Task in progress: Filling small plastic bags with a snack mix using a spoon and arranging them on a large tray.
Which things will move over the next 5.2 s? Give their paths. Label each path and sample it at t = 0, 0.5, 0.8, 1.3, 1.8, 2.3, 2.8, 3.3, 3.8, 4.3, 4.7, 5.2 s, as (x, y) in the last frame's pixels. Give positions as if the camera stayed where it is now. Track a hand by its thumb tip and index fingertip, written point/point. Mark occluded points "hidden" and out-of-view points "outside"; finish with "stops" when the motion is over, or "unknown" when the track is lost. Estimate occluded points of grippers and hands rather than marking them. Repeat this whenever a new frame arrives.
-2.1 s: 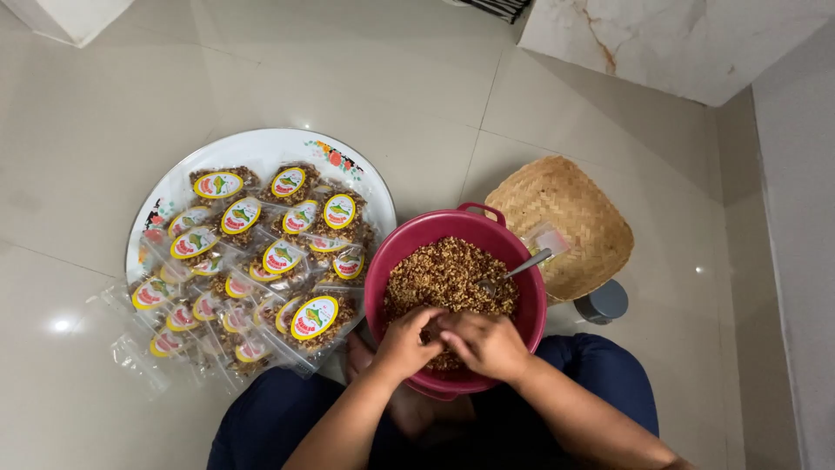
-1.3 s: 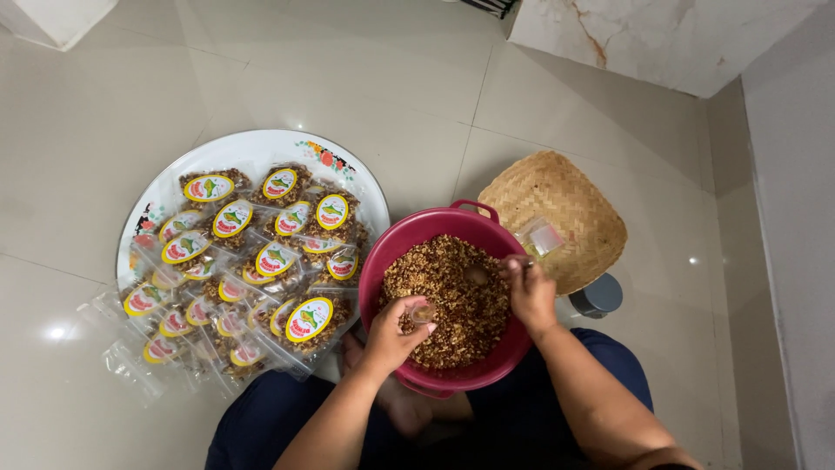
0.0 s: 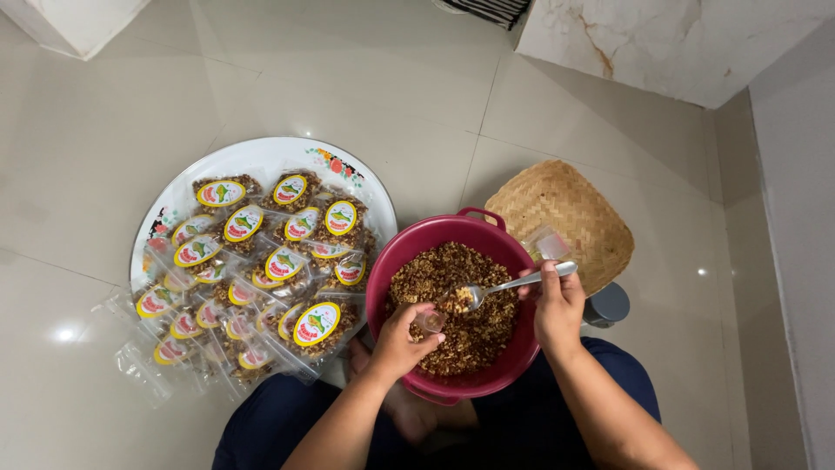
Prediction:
metal spoon: (511, 283) (504, 291) (501, 294) (506, 277) (478, 293) (487, 289) (507, 284) (493, 297) (490, 303) (485, 301) (481, 308) (505, 291)
right hand: (553, 262)/(542, 262) (538, 267)/(528, 266) (535, 272)/(525, 268) (545, 267)/(532, 265) (507, 278)/(496, 283) (521, 272)/(511, 274) (550, 262)/(537, 263) (524, 285)/(517, 277) (516, 296)/(509, 290) (496, 290)/(495, 290) (496, 289)/(490, 296) (545, 271)/(534, 271)

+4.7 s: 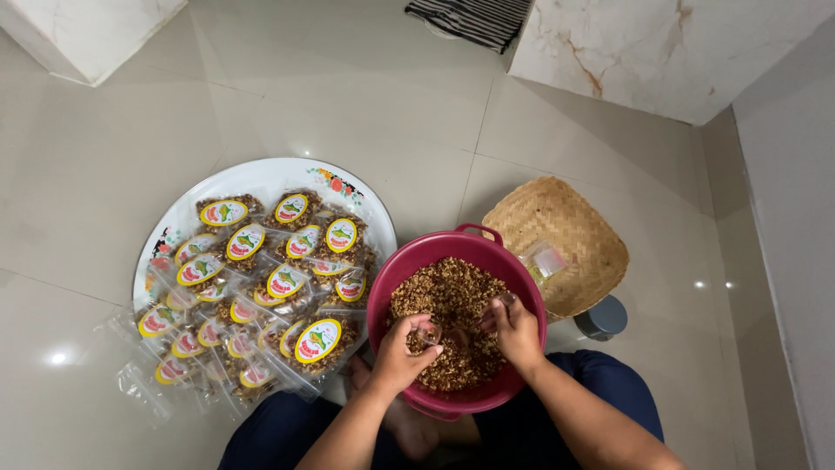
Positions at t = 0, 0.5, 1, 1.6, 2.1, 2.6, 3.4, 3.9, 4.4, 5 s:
metal spoon: (480, 322) (503, 305) (499, 309) (511, 315) (486, 321) stops
small clear zip bag: (423, 338) (423, 339) (422, 339) (421, 340) (432, 329) (441, 330) (451, 344) (453, 343) (453, 351) (460, 352)
left hand: (437, 352)/(427, 318) (436, 354)/(427, 319) (435, 352)/(425, 317) (438, 354)/(427, 318) (447, 338)/(435, 304) (454, 343)/(443, 312) (457, 360)/(458, 335) (450, 349)/(452, 336) (447, 349)/(449, 344) (454, 342)/(454, 339)
right hand: (495, 303)/(489, 310) (542, 285)/(532, 285) (533, 296)/(523, 290) (540, 302)/(535, 297) (436, 348)/(433, 340) (457, 327)/(447, 324) (462, 335)/(456, 336) stops

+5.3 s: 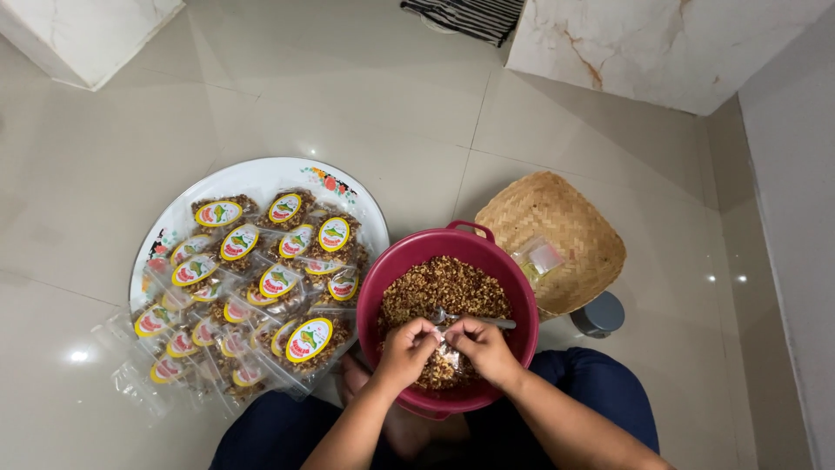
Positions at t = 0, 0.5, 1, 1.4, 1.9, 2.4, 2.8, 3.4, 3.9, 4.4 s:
small clear zip bag: (446, 352) (445, 350) (444, 337) (445, 334) (443, 340) (449, 348) (449, 343) (454, 341) (449, 330) (448, 337)
left hand: (436, 340)/(439, 341) (436, 341)/(438, 342) (432, 330)/(433, 333) (443, 351)/(449, 337) (441, 352)/(446, 334) (445, 351)/(453, 336) (447, 357)/(455, 338) (449, 363)/(451, 360) (445, 356)/(449, 347) (441, 353)/(448, 345)
right hand: (452, 339)/(446, 340) (453, 339)/(448, 344) (445, 359)/(442, 349) (448, 356)/(444, 353) (450, 352)/(454, 353) (454, 338)/(449, 344) (453, 341)/(450, 341) (454, 340)/(446, 331) (448, 349)/(446, 345) (450, 354)/(450, 353)

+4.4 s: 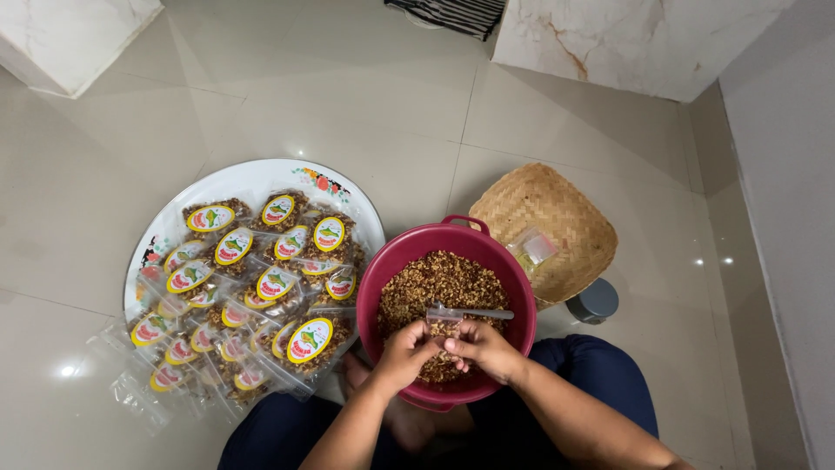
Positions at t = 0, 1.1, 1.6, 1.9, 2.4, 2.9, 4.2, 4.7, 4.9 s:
small clear zip bag: (444, 329) (449, 355) (448, 354) (445, 346) (448, 337) (441, 328) (440, 339) (442, 346) (445, 339)
right hand: (446, 346)/(446, 345) (448, 343)/(442, 350) (450, 339)/(450, 348) (449, 337)/(444, 340) (446, 327)/(446, 331) (442, 334)/(446, 337) (441, 334)/(443, 341) (446, 328)/(440, 334) (444, 315)/(433, 328)

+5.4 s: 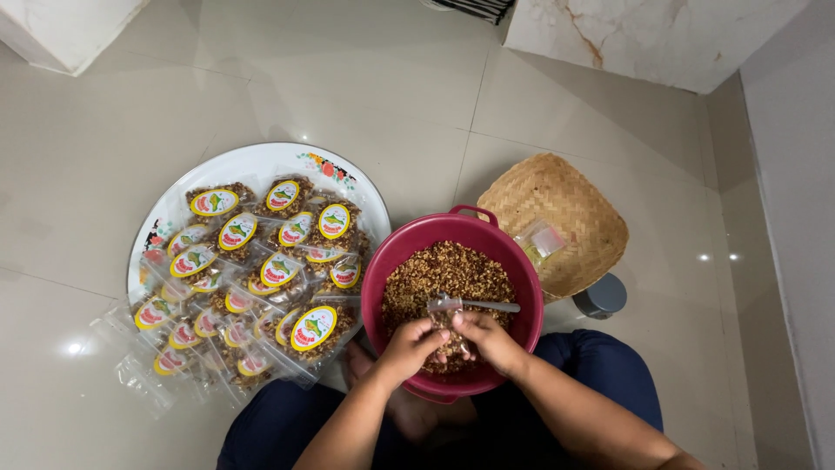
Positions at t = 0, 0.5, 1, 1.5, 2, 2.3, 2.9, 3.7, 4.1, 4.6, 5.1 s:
small clear zip bag: (447, 329) (442, 323) (448, 336) (447, 342) (414, 308) (316, 249) (338, 219) (361, 229) stops
clear pack of empty bags and labels: (540, 242) (540, 242) (540, 242) (540, 242) (540, 242) (540, 242) (541, 242) (553, 230) (508, 285) (487, 376) (491, 345)
left hand: (444, 338)/(453, 333) (450, 329)/(448, 335) (447, 334)/(447, 337) (440, 335)/(441, 333) (404, 304)/(405, 304) (314, 258)/(308, 256) (337, 234)/(330, 226) (369, 258)/(370, 249) (452, 309)/(469, 325) (481, 394)/(474, 390) (459, 356)/(447, 365)
right hand: (456, 319)/(445, 333) (442, 340)/(452, 351) (445, 329)/(449, 346) (449, 326)/(449, 337) (494, 277)/(488, 281) (542, 251)/(546, 242) (538, 265)/(533, 249) (563, 237)/(562, 236) (524, 313)/(519, 304) (504, 391)/(498, 376) (528, 361)/(514, 350)

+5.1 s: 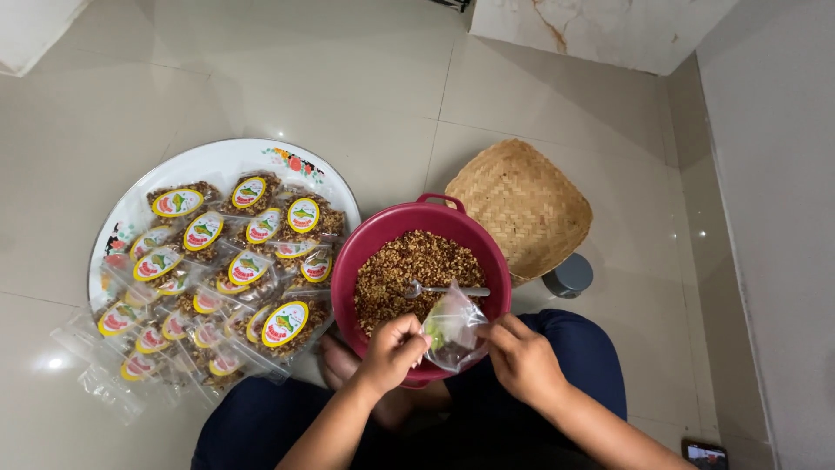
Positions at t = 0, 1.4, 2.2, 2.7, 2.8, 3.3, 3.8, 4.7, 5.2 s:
clear pack of empty bags and labels: (454, 328) (462, 329) (481, 277) (507, 238) (506, 241) (519, 234) (502, 238) stops
small clear zip bag: hidden hidden hidden hidden hidden hidden (519, 237) (423, 323) (425, 327)
left hand: (427, 342)/(415, 352) (480, 372)/(469, 373) (464, 294)/(467, 288) (419, 358)/(423, 338) (419, 357)/(423, 338) (417, 346)/(421, 332) (412, 336)/(418, 326) (406, 327)/(407, 316) (407, 329)/(403, 320)
right hand: (493, 342)/(479, 332) (466, 330)/(465, 313) (495, 299)/(497, 297) (523, 243)/(534, 235) (522, 244)/(532, 248) (542, 236)/(542, 235) (519, 245)/(515, 244) (427, 320)/(424, 324) (427, 320)/(425, 324)

